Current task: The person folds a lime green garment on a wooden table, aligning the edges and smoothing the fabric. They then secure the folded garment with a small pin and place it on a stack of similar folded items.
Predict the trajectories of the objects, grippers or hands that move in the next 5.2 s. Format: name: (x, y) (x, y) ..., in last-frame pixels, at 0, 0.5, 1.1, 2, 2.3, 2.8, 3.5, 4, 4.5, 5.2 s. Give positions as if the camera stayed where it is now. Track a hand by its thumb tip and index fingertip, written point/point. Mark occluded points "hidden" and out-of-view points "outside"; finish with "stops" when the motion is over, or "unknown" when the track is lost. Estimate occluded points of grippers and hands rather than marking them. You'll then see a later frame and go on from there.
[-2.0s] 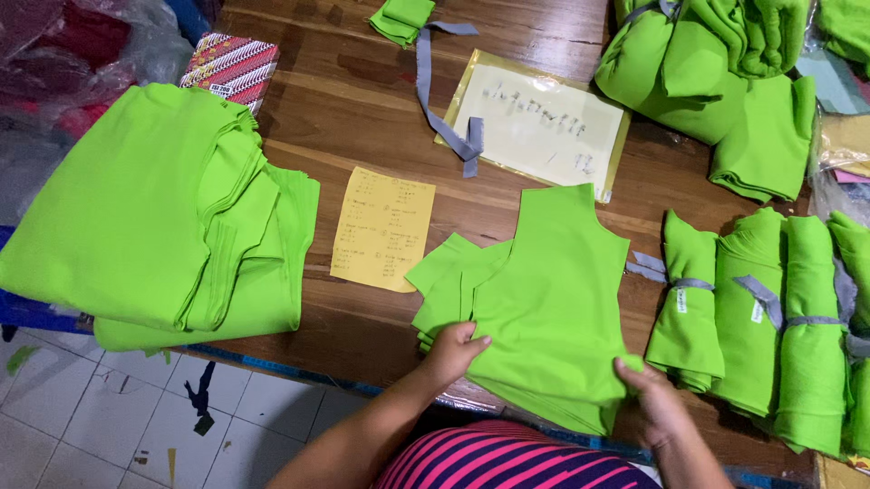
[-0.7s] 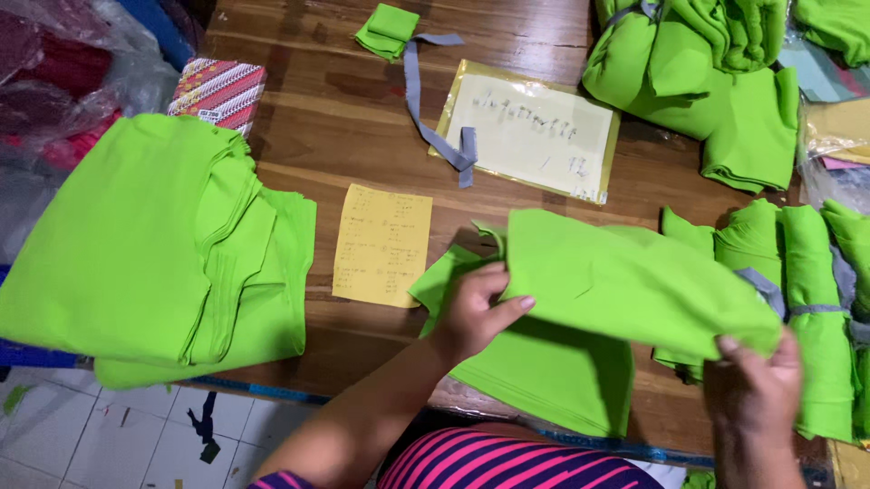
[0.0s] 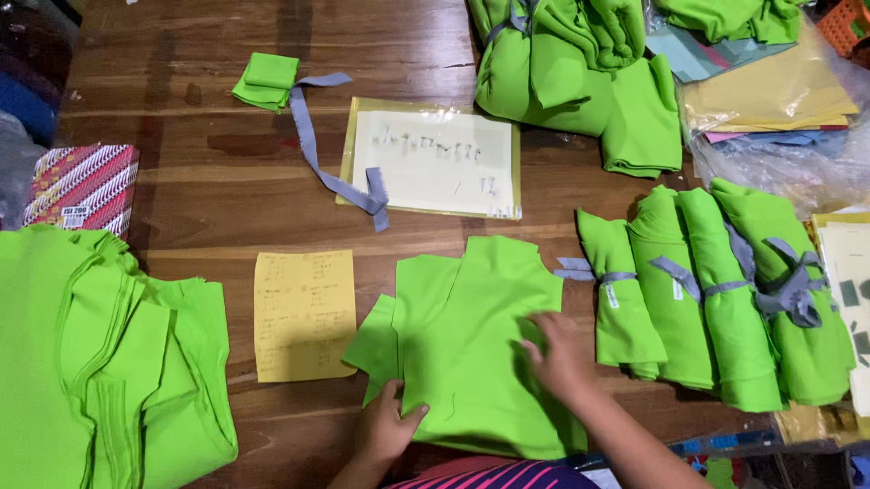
small white label sticker: hidden hidden (496, 208) (491, 217) (493, 217) (489, 217) (502, 223) (511, 306) stops
left hand: (424, 408)/(404, 388) (425, 380)/(412, 381) (423, 380)/(412, 377) (427, 377)/(414, 375) (426, 376)/(413, 375) (427, 378)/(413, 375) (421, 381)/(411, 379) (424, 378)/(413, 375) (487, 358)/(513, 342) (498, 350)/(498, 317)
right hand: (524, 344)/(529, 317) (458, 281)/(462, 249) (432, 246)/(442, 217) (502, 217)/(493, 218) (502, 220)/(492, 221) (496, 219)/(491, 223) (511, 223)/(501, 222) (525, 315)/(514, 309) (522, 317)/(517, 310) (534, 328)/(524, 309)

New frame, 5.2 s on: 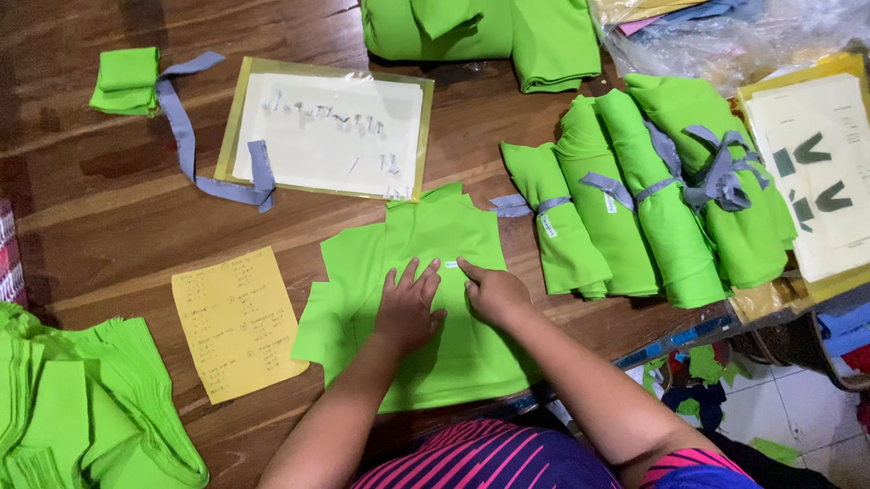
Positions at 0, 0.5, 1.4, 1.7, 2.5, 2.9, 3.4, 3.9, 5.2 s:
lime green fabric piece with label: (451, 299) (450, 303) (463, 324) (466, 325) (455, 323) (453, 321) (441, 330) (439, 320) (418, 297)
small white label sticker: (450, 264) (450, 265) (477, 308) (474, 304) (451, 293) (449, 293) (429, 299) (421, 317) (460, 337)
left hand: (443, 314)/(436, 281) (424, 317)/(405, 280) (397, 401)/(405, 382) (422, 342)/(399, 328) (402, 357)/(366, 317) (448, 367)/(443, 322) (426, 343)/(408, 310) (348, 331)/(391, 327) (351, 379)/(358, 369)
right hand: (471, 283)/(460, 266) (504, 359)/(516, 346) (531, 357)/(535, 339) (515, 285)/(522, 281) (508, 287)/(509, 280) (495, 314)/(518, 318) (478, 294)/(485, 298) (494, 337)/(458, 319) (519, 305)/(515, 304)

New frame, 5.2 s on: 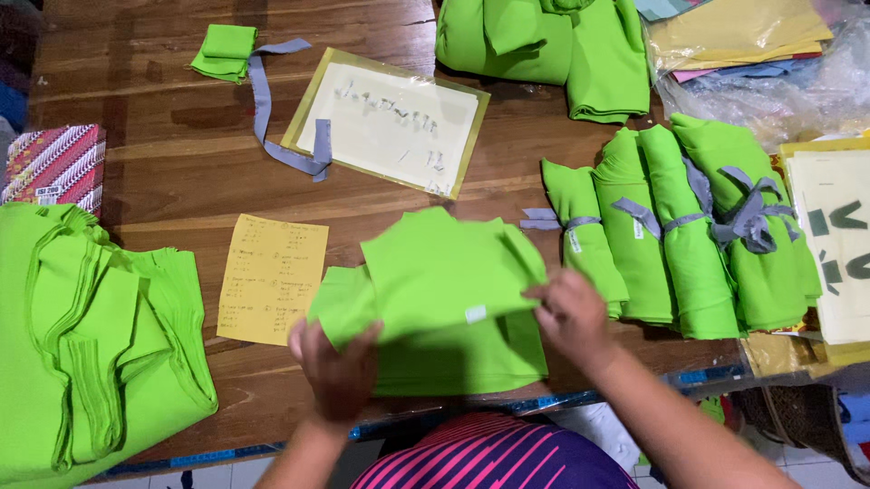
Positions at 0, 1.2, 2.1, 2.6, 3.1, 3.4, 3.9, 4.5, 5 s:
lime green fabric piece with label: (442, 278) (446, 292) (441, 308) (517, 180) (507, 141) (539, 124) (535, 117) (527, 142) (527, 142)
lime green cut fabric pieces: (435, 360) (435, 360) (435, 360) (435, 360) (435, 360) (435, 360) (435, 360) (409, 299) (415, 289)
small white label sticker: (476, 314) hidden hidden (496, 202) hidden hidden hidden (512, 153) (512, 153)
left hand: (370, 333)/(378, 324) (413, 301)/(413, 303) (439, 324)/(431, 286) (419, 334)/(406, 290) (417, 349)/(402, 300) (418, 343)/(402, 298) (422, 329)/(408, 287) (427, 311)/(417, 276) (374, 338)/(343, 301)
right hand: (536, 299)/(532, 295) (492, 297)/(467, 275) (454, 326)/(430, 301) (528, 168)/(520, 148) (491, 155)/(497, 132) (525, 137)/(526, 114) (510, 167)/(526, 142) (507, 275)/(511, 239) (487, 271)/(489, 238)

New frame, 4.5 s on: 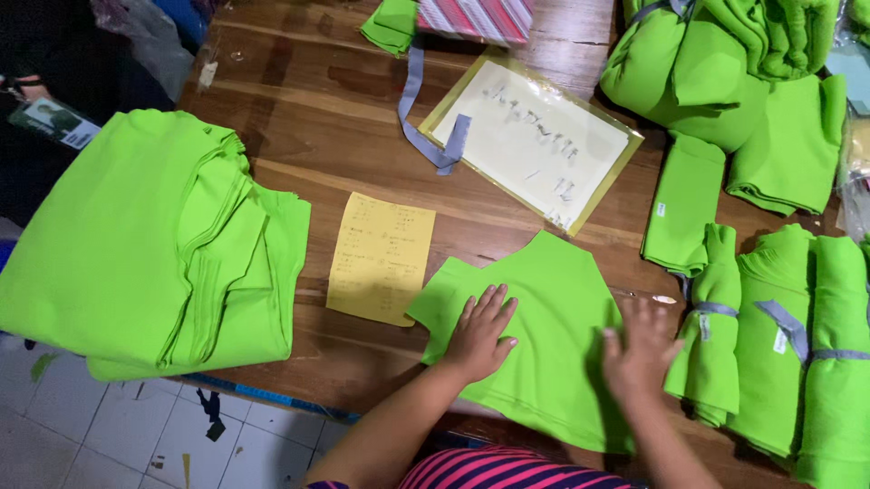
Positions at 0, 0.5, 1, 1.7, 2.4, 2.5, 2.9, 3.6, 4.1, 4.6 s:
lime green cut fabric pieces: (537, 340) (542, 326) (554, 322) (547, 314) (546, 341) stops
left hand: (515, 340)/(516, 301) (453, 346)/(436, 300) (460, 351)/(468, 321) (465, 366)/(471, 346) (465, 321)/(483, 317) (440, 318)/(455, 305) (452, 358)/(455, 335) (469, 350)/(451, 316) (453, 349)/(445, 330) (460, 373)/(469, 338)
right hand: (609, 333)/(626, 298) (586, 321)/(598, 288) (535, 404)/(538, 361) (561, 365)/(552, 348) (514, 349)/(512, 342) (534, 337)/(530, 340) (576, 332)/(583, 319) (502, 346)/(490, 329) (630, 331)/(632, 312) (478, 417)/(480, 361)

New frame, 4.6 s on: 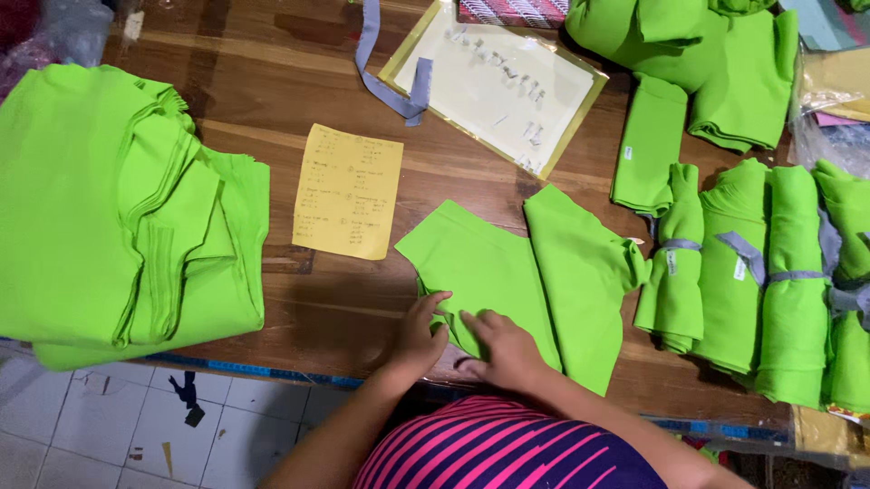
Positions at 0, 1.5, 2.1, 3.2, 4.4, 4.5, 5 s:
lime green cut fabric pieces: (523, 288) (526, 309) (536, 310) (541, 347) (552, 250) (526, 273) (523, 247)
left hand: (444, 329)/(451, 293) (486, 270)/(493, 256) (485, 302)/(464, 258) (454, 331)/(472, 340) (449, 313)/(455, 296) (444, 343)/(443, 335) (469, 235)/(432, 193)
right hand: (464, 369)/(462, 316) (561, 322)/(556, 290) (552, 307)/(517, 299) (623, 377)/(607, 343) (656, 348)/(648, 326) (601, 372)/(597, 352) (578, 239)/(616, 210)

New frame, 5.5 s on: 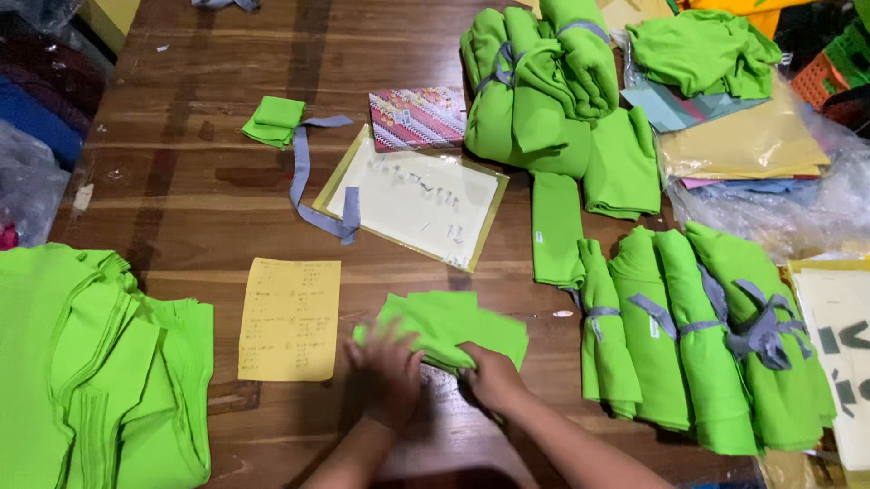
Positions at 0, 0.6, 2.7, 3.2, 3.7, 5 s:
lime green cut fabric pieces: (446, 334) (448, 347) hidden (401, 338) (364, 308) (427, 115)
red and pink patterned notebook: (419, 118) (419, 118) (409, 157) (416, 188) (462, 237) (473, 267)
left hand: (422, 354)/(416, 337) (446, 357)/(441, 342) unknown
right hand: (465, 372)/(458, 348) (472, 355)/(475, 334) (441, 198)/(446, 198) (429, 230)/(430, 205) (507, 284)/(479, 260) (424, 169)/(434, 151)

